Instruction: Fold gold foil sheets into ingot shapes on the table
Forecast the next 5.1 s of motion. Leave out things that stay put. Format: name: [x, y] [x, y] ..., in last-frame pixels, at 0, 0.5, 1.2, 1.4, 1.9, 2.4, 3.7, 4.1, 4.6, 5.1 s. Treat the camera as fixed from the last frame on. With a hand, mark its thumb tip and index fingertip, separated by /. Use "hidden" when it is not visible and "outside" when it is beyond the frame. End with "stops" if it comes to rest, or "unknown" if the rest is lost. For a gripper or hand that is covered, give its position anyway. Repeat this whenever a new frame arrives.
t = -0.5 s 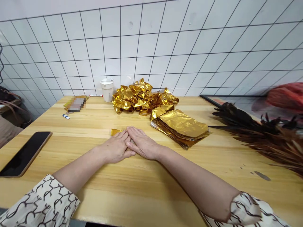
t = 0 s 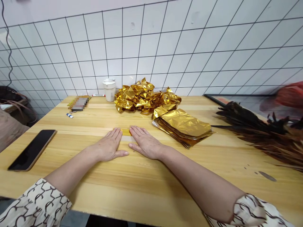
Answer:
gold foil sheet with pale backing: [126, 134] [127, 135] [118, 144] [119, 140] [126, 134] [126, 131] [127, 131] stops
left hand: [128, 153]/[122, 132] [128, 151]/[121, 131] [118, 135]/[122, 129] [119, 133]/[122, 128] [121, 143]/[127, 139] [123, 142]/[125, 136] [129, 150]/[122, 133] [129, 147]/[121, 132] [128, 147]/[129, 136] [128, 146]/[130, 135]
right hand: [126, 144]/[128, 129] [129, 146]/[130, 131] [116, 173]/[113, 148] [116, 165]/[113, 144] [124, 144]/[123, 135] [122, 145]/[123, 135] [126, 146]/[131, 132] [127, 146]/[131, 132] [128, 146]/[131, 132] [124, 144]/[124, 133]

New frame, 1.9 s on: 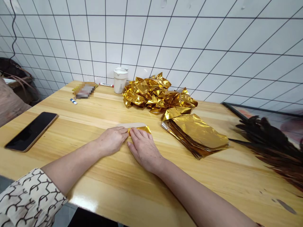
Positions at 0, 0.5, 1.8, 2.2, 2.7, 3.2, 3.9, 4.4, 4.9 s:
left hand: [125, 139]/[131, 136] [127, 138]/[129, 132] [132, 148]/[126, 129] [132, 145]/[125, 128] [131, 144]/[133, 133] [131, 143]/[135, 133] [125, 132]/[125, 134] [124, 132]/[126, 132] [117, 129]/[122, 131]
right hand: [128, 141]/[128, 131] [126, 142]/[127, 130] [130, 144]/[136, 130] [131, 143]/[136, 129] [132, 143]/[136, 129] [128, 141]/[129, 129] [145, 138]/[145, 136] [130, 130]/[129, 130] [135, 130]/[130, 127]

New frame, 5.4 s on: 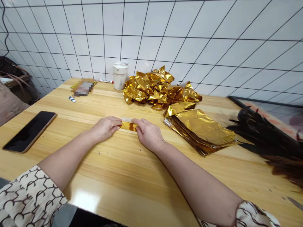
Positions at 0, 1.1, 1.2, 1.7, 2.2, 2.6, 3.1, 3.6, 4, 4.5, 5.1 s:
left hand: [118, 126]/[124, 128] [117, 124]/[124, 126] [117, 124]/[124, 125] [122, 120]/[124, 122] [123, 119]/[124, 119] [126, 121]/[124, 117] [121, 118]/[121, 116] [123, 122]/[127, 125] stops
right hand: [138, 127]/[130, 121] [131, 130]/[125, 127] [131, 130]/[125, 126] [132, 130]/[127, 126] [133, 130]/[124, 123] [132, 131]/[123, 126] [132, 130]/[124, 129] [132, 131]/[125, 130] [131, 130]/[125, 127] [128, 131]/[125, 127] [137, 138]/[129, 135]

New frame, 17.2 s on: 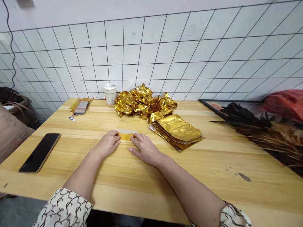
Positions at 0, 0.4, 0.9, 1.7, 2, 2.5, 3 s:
right hand: [129, 148]/[128, 139] [129, 145]/[128, 140] [128, 141]/[129, 136] [128, 153]/[127, 140] [130, 153]/[128, 141] [130, 150]/[129, 142] [131, 140]/[129, 138]

